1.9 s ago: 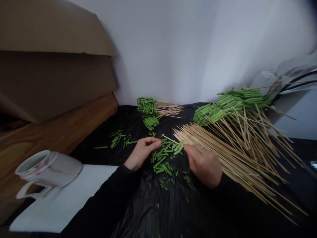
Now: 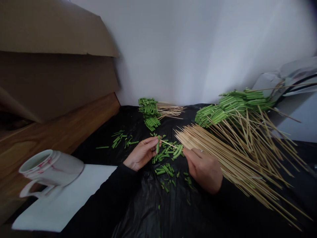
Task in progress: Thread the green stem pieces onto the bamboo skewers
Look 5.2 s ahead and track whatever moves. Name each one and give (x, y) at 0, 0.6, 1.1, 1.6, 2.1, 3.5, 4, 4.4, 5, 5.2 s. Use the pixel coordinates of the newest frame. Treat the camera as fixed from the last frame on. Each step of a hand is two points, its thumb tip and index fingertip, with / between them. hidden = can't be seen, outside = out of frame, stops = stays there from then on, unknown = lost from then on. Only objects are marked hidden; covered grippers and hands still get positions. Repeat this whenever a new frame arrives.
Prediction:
bamboo skewer with green stem pieces: (177, 149) (178, 151) (177, 151) (178, 151) (177, 153) (183, 145) (180, 146) stops
green stem piece: (158, 145) (158, 149) (159, 149) (160, 150) (162, 151) (181, 144) hidden hidden hidden hidden
green stem piece: hidden hidden hidden hidden hidden hidden hidden (162, 156) (158, 143) (157, 143)
left hand: (160, 141)/(161, 138) (162, 143)/(162, 141) (163, 143)/(163, 144) (164, 144)/(164, 145) (167, 146)/(167, 148) (161, 144)/(161, 144) (163, 155)/(162, 155) (165, 156)/(165, 154) (159, 140)/(160, 137) (158, 140)/(159, 137)
right hand: (188, 155)/(182, 151) (188, 156)/(183, 154) (189, 157)/(182, 153) (188, 157)/(182, 154) (186, 158)/(180, 158) (192, 150)/(187, 147) (189, 152)/(184, 150) stops

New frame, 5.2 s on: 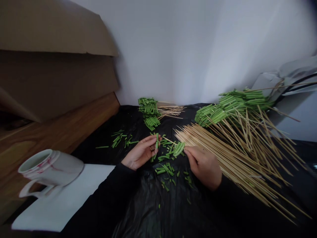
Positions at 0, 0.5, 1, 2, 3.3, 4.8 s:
bamboo skewer with green stem pieces: (178, 147) (177, 149) (177, 149) (177, 151) (175, 153) (181, 143)
green stem piece: (157, 142) (158, 143) (158, 143) (159, 148) (166, 151) (177, 143)
left hand: (158, 140)/(159, 136) (159, 141)/(161, 137) (160, 141)/(161, 138) (163, 143)/(163, 143) (169, 147)/(168, 149) (168, 158)/(167, 157)
right hand: (188, 152)/(183, 151) (187, 155)/(182, 153) (187, 155)/(182, 154) (186, 157)/(180, 156) (184, 157)/(179, 162) (191, 148)/(186, 148)

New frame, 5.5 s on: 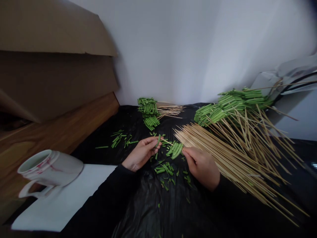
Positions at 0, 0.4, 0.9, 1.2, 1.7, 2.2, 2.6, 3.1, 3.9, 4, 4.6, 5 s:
green stem piece: (159, 140) (159, 143) (159, 142) (159, 142) (160, 143) (160, 142) (160, 143) (162, 144) (174, 145) hidden hidden hidden
green stem piece: hidden hidden hidden hidden hidden hidden hidden hidden hidden hidden (162, 161) (158, 143)
left hand: (160, 141)/(163, 138) (161, 142)/(163, 139) (160, 141)/(162, 138) (161, 142)/(162, 138) (163, 144)/(163, 140) (161, 142)/(160, 139) (161, 143)/(160, 142) (163, 143)/(163, 143) (167, 159)/(164, 158) (167, 166)/(163, 165) (164, 163)/(162, 162) (159, 143)/(159, 141)
right hand: (186, 153)/(181, 153) (185, 154)/(180, 155) (185, 154)/(180, 155) (185, 155)/(180, 156) (185, 156)/(180, 158) (185, 155)/(180, 157) (185, 156)/(179, 158) (184, 156)/(180, 160) (189, 150)/(184, 151) (188, 150)/(184, 151) (189, 149)/(184, 150) (187, 153)/(181, 152)

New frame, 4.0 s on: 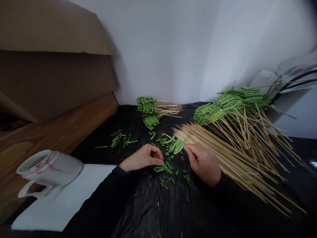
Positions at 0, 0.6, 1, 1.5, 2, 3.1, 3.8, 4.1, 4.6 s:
bamboo skewer with green stem pieces: (178, 145) (179, 145) (177, 147) (174, 150) (182, 142) (179, 144) (176, 148) stops
green stem piece: hidden (161, 160) (157, 142) (155, 139) hidden hidden hidden hidden hidden
left hand: (166, 165)/(162, 164) (164, 162)/(161, 161) (158, 142)/(158, 140) (156, 140)/(157, 137) (158, 144)/(162, 137) (157, 142)/(158, 142) (157, 140)/(159, 138) (157, 141)/(160, 138) (159, 142)/(161, 139)
right hand: (187, 149)/(183, 150) (188, 149)/(183, 150) (186, 152)/(180, 151) (184, 154)/(178, 155) (190, 146)/(185, 147) (188, 148)/(184, 149) (184, 153)/(180, 153) stops

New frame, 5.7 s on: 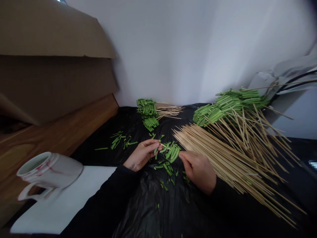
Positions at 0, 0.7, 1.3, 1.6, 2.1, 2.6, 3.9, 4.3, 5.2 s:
bamboo skewer with green stem pieces: (174, 152) (182, 143) (184, 140) (183, 140) (179, 146) (183, 140) (184, 141) (175, 151) (174, 151)
green stem piece: (158, 148) (172, 138) (174, 135) (174, 135) (168, 142) (174, 135) (174, 135) (163, 147) (163, 148)
green stem piece: hidden hidden hidden (163, 150) (159, 136) (160, 136) hidden hidden hidden
left hand: (160, 144)/(160, 143) (160, 142)/(162, 141) (169, 155)/(174, 153) (164, 151)/(165, 152) (159, 141)/(161, 138) (159, 142)/(161, 139) (167, 142)/(168, 141) (159, 143)/(158, 140) (158, 143)/(158, 141)
right hand: (183, 157)/(178, 160) (190, 147)/(185, 148) (192, 144)/(188, 145) (192, 145)/(188, 147) (187, 150)/(183, 150) (191, 145)/(188, 145) (192, 144)/(187, 145) (183, 155)/(178, 157) (182, 156)/(178, 158)

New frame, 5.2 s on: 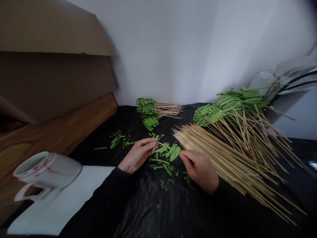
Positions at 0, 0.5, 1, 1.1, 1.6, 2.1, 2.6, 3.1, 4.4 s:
bamboo skewer with green stem pieces: (174, 151) (174, 152) (173, 154) (173, 154) (173, 155) (172, 156) (180, 144) (179, 145) (172, 153)
green stem piece: (163, 148) (163, 149) (163, 151) (163, 150) (163, 151) (163, 153) (171, 138) (171, 140) (163, 150)
green stem piece: (157, 141) (157, 141) (159, 143) (159, 141) (160, 143) (161, 150) (169, 138) (168, 139) (161, 148)
left hand: (157, 143)/(158, 140) (157, 143)/(158, 141) (160, 145)/(159, 143) (159, 145)/(159, 141) (160, 145)/(160, 146) (162, 149)/(162, 150) (148, 136)/(149, 136) (145, 147)/(149, 145) (156, 144)/(157, 142)
right hand: (182, 156)/(178, 158) (182, 156)/(178, 159) (181, 158)/(178, 163) (181, 158)/(178, 162) (182, 158)/(178, 163) (181, 159)/(177, 164) (188, 149)/(184, 151) (188, 150)/(183, 151) (181, 157)/(177, 160)

